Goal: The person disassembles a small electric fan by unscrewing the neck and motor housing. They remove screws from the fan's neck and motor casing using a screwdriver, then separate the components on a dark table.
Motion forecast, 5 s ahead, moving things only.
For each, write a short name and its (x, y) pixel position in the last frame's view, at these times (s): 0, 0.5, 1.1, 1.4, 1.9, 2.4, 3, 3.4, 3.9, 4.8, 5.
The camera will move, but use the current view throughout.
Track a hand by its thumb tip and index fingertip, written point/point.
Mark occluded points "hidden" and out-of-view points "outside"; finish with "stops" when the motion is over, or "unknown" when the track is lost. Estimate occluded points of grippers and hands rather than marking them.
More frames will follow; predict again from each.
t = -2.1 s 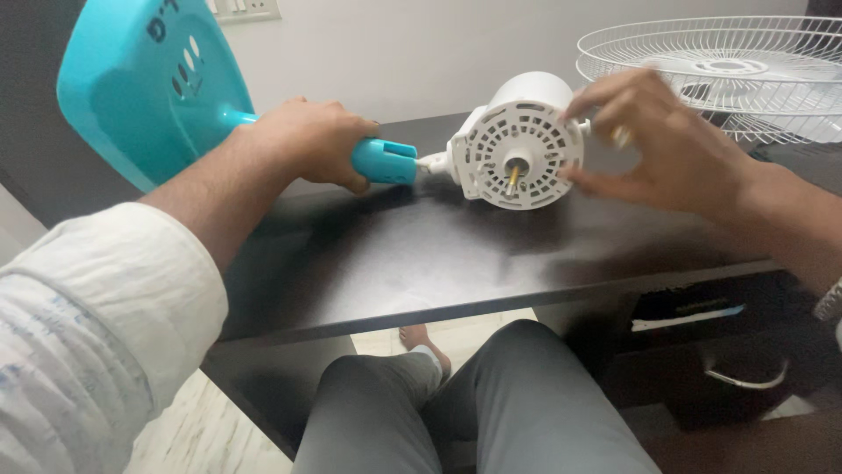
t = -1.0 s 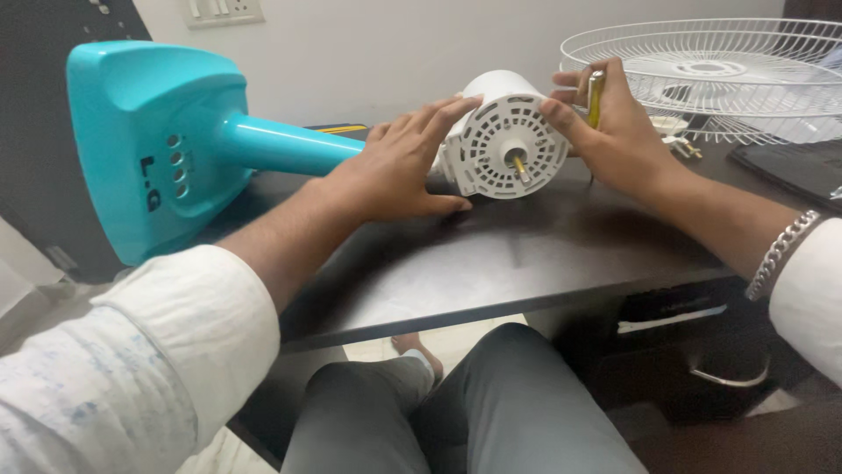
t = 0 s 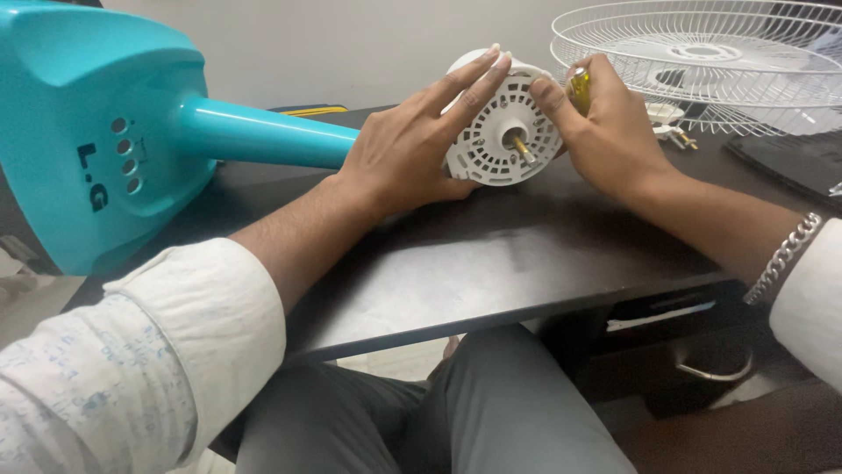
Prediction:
white fan motor housing: (503, 124) (495, 104) (488, 104) (491, 92) (487, 80) (482, 79) (481, 82) (483, 86) (481, 82) (485, 85) (487, 93)
yellow screwdriver: (579, 95) (586, 109) (600, 103) (629, 92) (640, 87) (625, 66) (617, 47) (588, 63) (564, 36) (561, 41) (554, 36)
left hand: (469, 183)/(506, 58) (466, 176)/(482, 47) (480, 177)/(484, 33) (468, 165)/(475, 10) (468, 149)/(452, 12) (469, 145)/(448, 13) (469, 149)/(453, 22) (468, 150)/(455, 24) (474, 147)/(454, 18) (469, 152)/(467, 31) (465, 157)/(472, 36)
right hand: (538, 83)/(562, 92) (542, 99)/(549, 79) (547, 93)/(542, 79) (595, 78)/(575, 79) (659, 39)/(624, 94) (597, 69)/(603, 69) (587, 46)/(609, 44) (546, 56)/(579, 53) (541, 23)/(561, 23) (530, 58)/(578, 48) (514, 54)/(561, 28)

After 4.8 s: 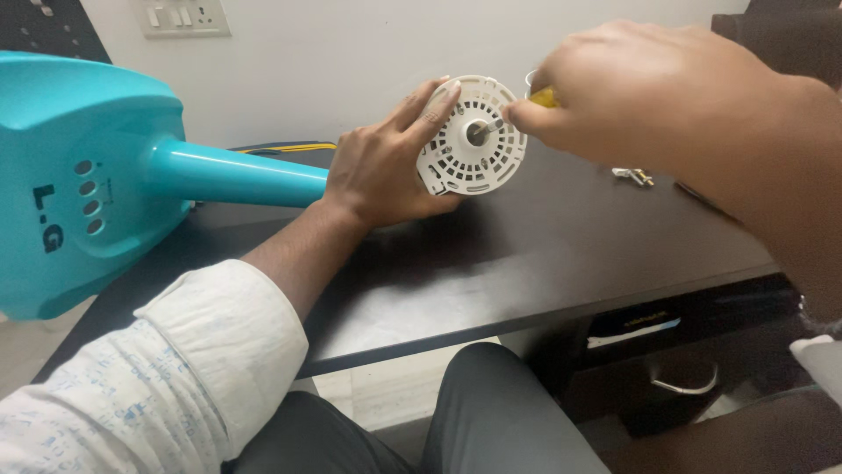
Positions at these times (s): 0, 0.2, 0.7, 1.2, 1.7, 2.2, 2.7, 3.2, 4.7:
yellow screwdriver: (539, 100) (533, 96) (546, 100) (523, 76) (541, 82) (547, 89) (526, 93) (529, 94) (525, 77)
right hand: (513, 114)/(554, 105) (499, 111)/(539, 88) (540, 110)/(531, 108) (506, 97)/(519, 58) (543, 74)/(551, 59) (518, 99)/(534, 46) (501, 109)/(505, 69) (521, 97)/(520, 39) (547, 61)/(544, 62)

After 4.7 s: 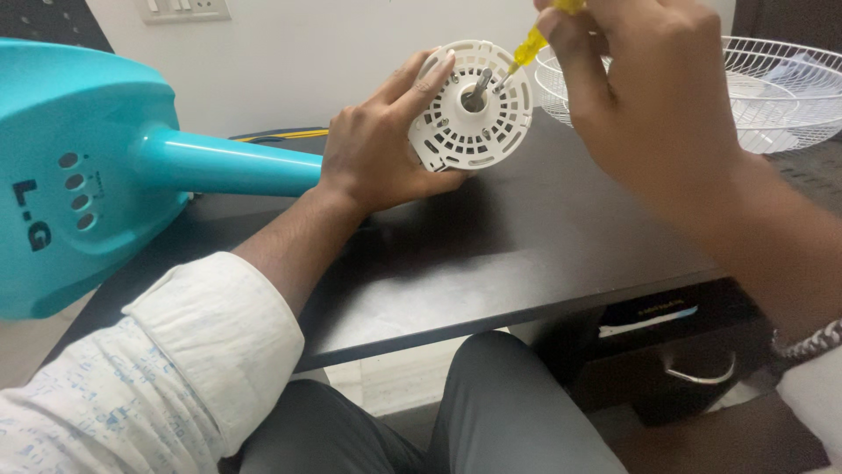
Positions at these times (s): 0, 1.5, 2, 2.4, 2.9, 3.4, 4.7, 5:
yellow screwdriver: (535, 39) (535, 42) (544, 74) (539, 56) (533, 56) (528, 58) hidden (524, 89)
right hand: (560, 20)/(557, 23) (548, 26)/(546, 21) (504, 92)/(523, 34) (579, 58)/(570, 36) (535, 89)/(540, 43) (556, 70)/(555, 24) (499, 132)/(500, 94) (537, 98)/(519, 56)

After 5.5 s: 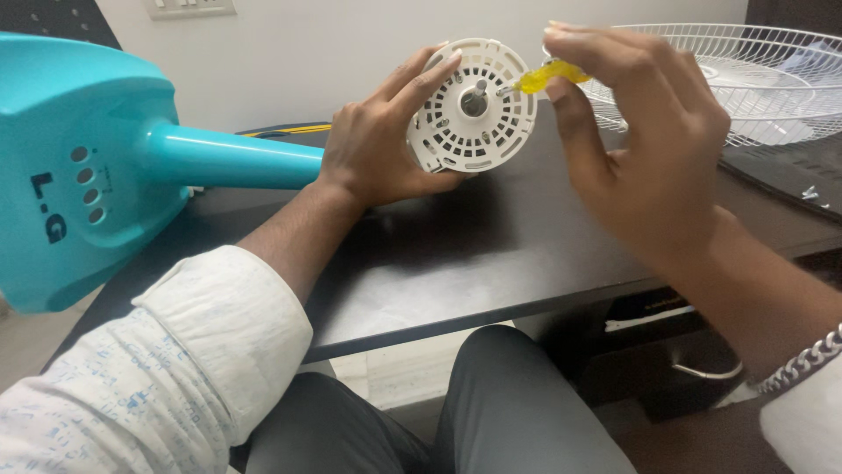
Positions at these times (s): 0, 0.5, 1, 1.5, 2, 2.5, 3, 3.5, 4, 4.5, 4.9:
yellow screwdriver: (543, 78) (518, 82) (512, 68) (516, 49) (516, 72) (526, 64) (539, 58) (512, 66) (519, 37) (527, 27) (525, 42)
right hand: (561, 90)/(552, 53) (519, 101)/(510, 52) (496, 41)/outside (485, 65)/(494, 7) (513, 85)/(511, 39) (526, 74)/(524, 14) (554, 58)/outside (522, 46)/outside (521, 9)/outside (500, 47)/outside (549, 23)/outside

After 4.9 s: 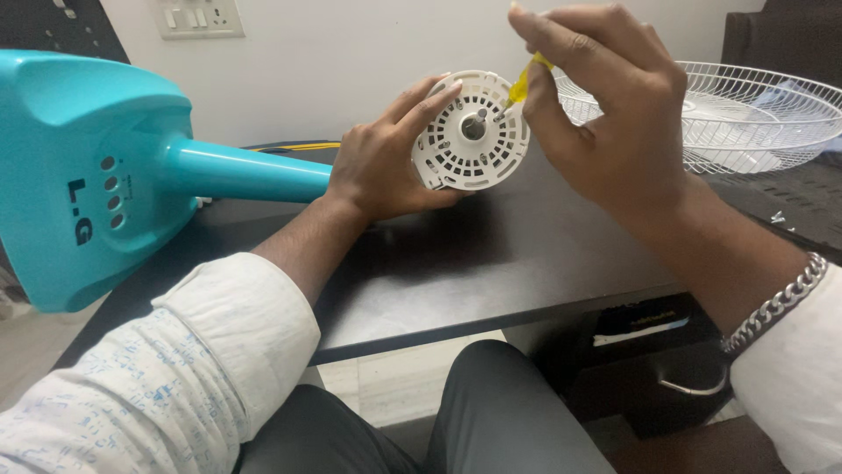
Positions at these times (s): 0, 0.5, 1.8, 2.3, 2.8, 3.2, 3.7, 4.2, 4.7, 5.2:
yellow screwdriver: (524, 83) (529, 80) (516, 91) (524, 90) (526, 89) (542, 83) (547, 109) (533, 103) (525, 114) (532, 103)
right hand: (545, 68)/(523, 25) (545, 53)/(531, 12) (514, 75)/(512, 53) (518, 80)/(515, 24) (509, 106)/(501, 42) (567, 81)/(551, 63) (502, 137)/(512, 110) (493, 126)/(505, 110) (495, 125)/(494, 113) (492, 130)/(506, 109)

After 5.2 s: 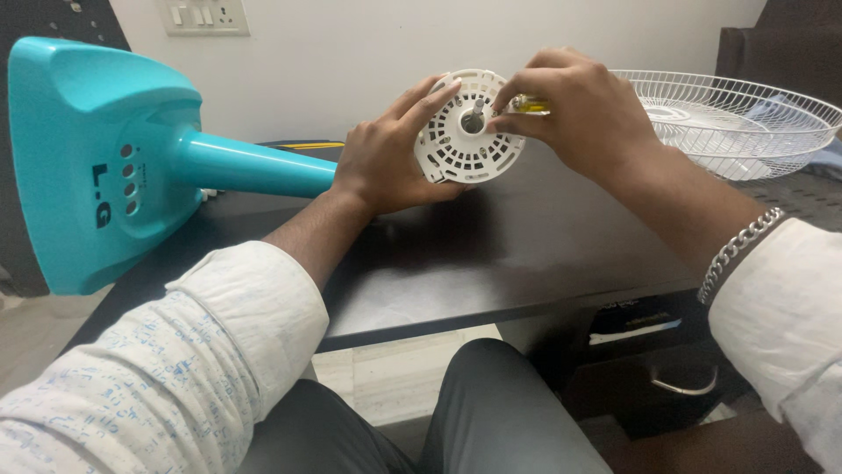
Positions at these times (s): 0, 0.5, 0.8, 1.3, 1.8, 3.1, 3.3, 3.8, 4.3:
right hand: (492, 131)/(505, 111) (494, 126)/(509, 109) (497, 125)/(492, 95) (503, 125)/(498, 109) (498, 122)/(498, 112) (495, 124)/(491, 92) (494, 125)/(502, 108) stops

